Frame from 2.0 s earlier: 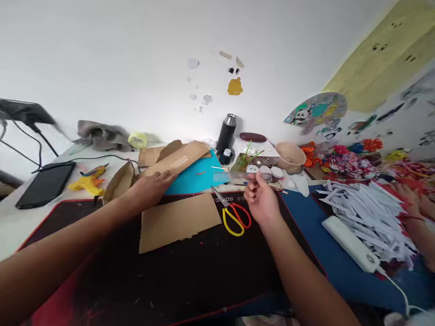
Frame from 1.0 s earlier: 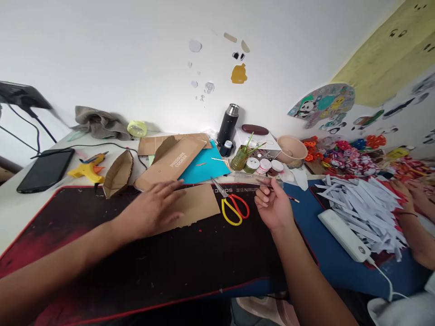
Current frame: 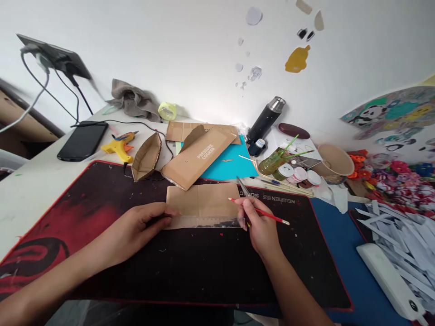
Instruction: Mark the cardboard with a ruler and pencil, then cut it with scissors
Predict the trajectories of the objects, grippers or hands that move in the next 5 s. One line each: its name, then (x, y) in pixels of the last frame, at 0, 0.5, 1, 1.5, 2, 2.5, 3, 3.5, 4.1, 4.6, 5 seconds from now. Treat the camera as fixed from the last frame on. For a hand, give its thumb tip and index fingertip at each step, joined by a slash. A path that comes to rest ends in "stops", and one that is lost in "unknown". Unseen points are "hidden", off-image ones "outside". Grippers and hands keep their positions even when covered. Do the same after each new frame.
plain rectangular cardboard piece: (203, 205) (203, 205) (203, 205) (203, 205) (203, 205) (203, 205) (203, 205) (203, 205) (203, 205) (203, 205) (180, 208)
clear plastic ruler: (205, 222) (202, 218) (196, 222) (179, 226) (185, 220) (187, 217) (188, 216) (190, 214) (191, 212) (203, 209) (208, 208)
red pencil: (260, 212) (256, 209) (241, 222) (233, 233) (235, 231) (237, 229) (246, 196) (238, 184) (245, 184) (248, 184) (253, 182)
left hand: (171, 216)/(178, 218) (177, 230)/(182, 214) (169, 233)/(182, 218) (162, 248)/(181, 231) (187, 246)/(194, 225) (189, 245)/(195, 224) (188, 244)/(195, 223) (192, 247)/(198, 221) (188, 244)/(195, 217) (204, 243)/(207, 215) (202, 227)/(215, 217)
right hand: (245, 198)/(236, 204) (240, 197)/(233, 194) (229, 209)/(222, 201) (219, 219)/(211, 213) (221, 217)/(214, 212) (223, 214)/(216, 211) (230, 181)/(224, 182) (225, 172)/(217, 181) (234, 170)/(225, 183) (235, 171)/(225, 182) (239, 168)/(228, 180)

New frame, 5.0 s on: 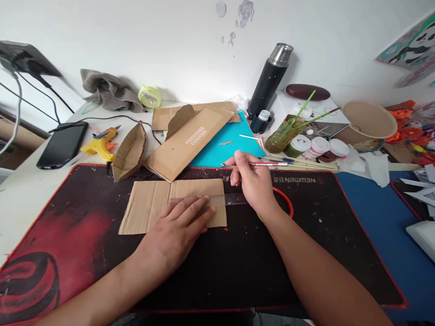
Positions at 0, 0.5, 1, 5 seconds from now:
plain rectangular cardboard piece: (175, 205) (159, 203) stops
clear plastic ruler: (207, 201) (192, 202) (202, 202) (201, 199)
red pencil: (257, 164) (250, 167) (250, 168) (243, 173)
left hand: (202, 223)/(217, 210) (181, 227)/(199, 210) (189, 225)/(195, 206) unknown
right hand: (236, 148)/(226, 165) (230, 152)/(223, 169) (228, 153)/(222, 169) (221, 160)/(216, 175)

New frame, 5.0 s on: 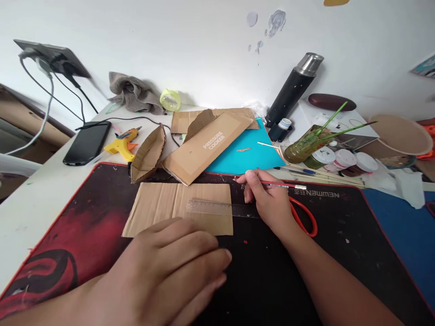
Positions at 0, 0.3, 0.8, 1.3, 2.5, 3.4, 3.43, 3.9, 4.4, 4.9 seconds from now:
clear plastic ruler: (223, 208) (224, 208) (223, 208) (225, 208) (222, 207) (212, 205) (211, 205) (205, 204) stops
right hand: (247, 169)/(238, 183) (248, 169)/(238, 182) (249, 167)/(240, 181) (249, 167)/(239, 182) (246, 169)/(237, 184) (243, 171)/(235, 185) (242, 171)/(235, 185) (239, 173)/(233, 187) stops

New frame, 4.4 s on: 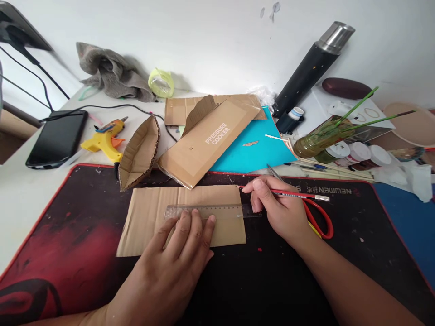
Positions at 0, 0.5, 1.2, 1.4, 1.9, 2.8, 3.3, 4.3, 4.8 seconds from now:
clear plastic ruler: (213, 212) (213, 212) (209, 213) (208, 213) (204, 213) stops
red pencil: (284, 192) (283, 192) (280, 194) (277, 195) (275, 194) (271, 193) (270, 192) stops
left hand: (208, 255)/(215, 219) (209, 254)/(212, 218) (207, 253)/(214, 217) (207, 253)/(211, 217) (205, 251)/(208, 216) stops
right hand: (254, 179)/(243, 192) (254, 179)/(243, 193) (249, 182)/(240, 194) (249, 181)/(240, 194) (246, 181)/(237, 192) (243, 181)/(234, 192) stops

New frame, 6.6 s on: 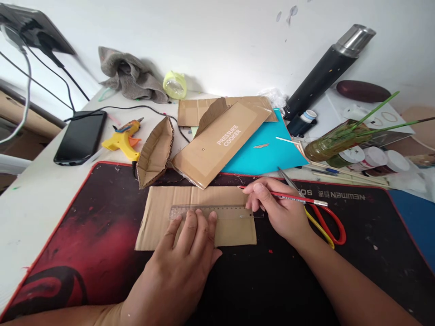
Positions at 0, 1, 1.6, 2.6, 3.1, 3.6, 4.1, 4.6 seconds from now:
red pencil: (283, 196) (283, 196) (282, 194) (284, 193) (290, 193) (275, 193) (230, 191) (227, 193)
right hand: (254, 182)/(244, 194) (253, 182)/(244, 193) (253, 181)/(244, 193) (256, 180)/(245, 190) (263, 177)/(251, 190) (271, 168)/(238, 200) (205, 173)/(207, 203) (204, 177)/(205, 205)

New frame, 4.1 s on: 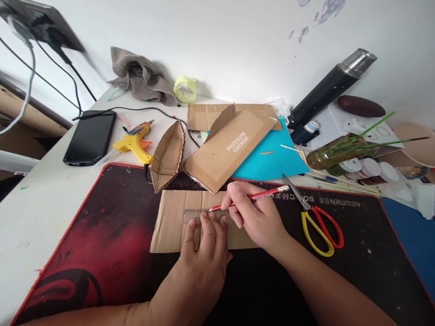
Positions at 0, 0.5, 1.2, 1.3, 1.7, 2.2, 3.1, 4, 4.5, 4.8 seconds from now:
red pencil: (249, 198) (243, 200) (241, 201) (241, 201) (241, 202) (248, 199) (290, 179) (235, 208) (223, 208) (222, 208)
right hand: (228, 181)/(223, 209) (223, 184)/(219, 210) (219, 186)/(216, 210) (219, 186)/(216, 210) (219, 187)/(216, 210) (229, 181)/(223, 205) (287, 155)/(264, 178) (211, 195)/(208, 215) (198, 204)/(197, 219) (199, 201)/(192, 219)

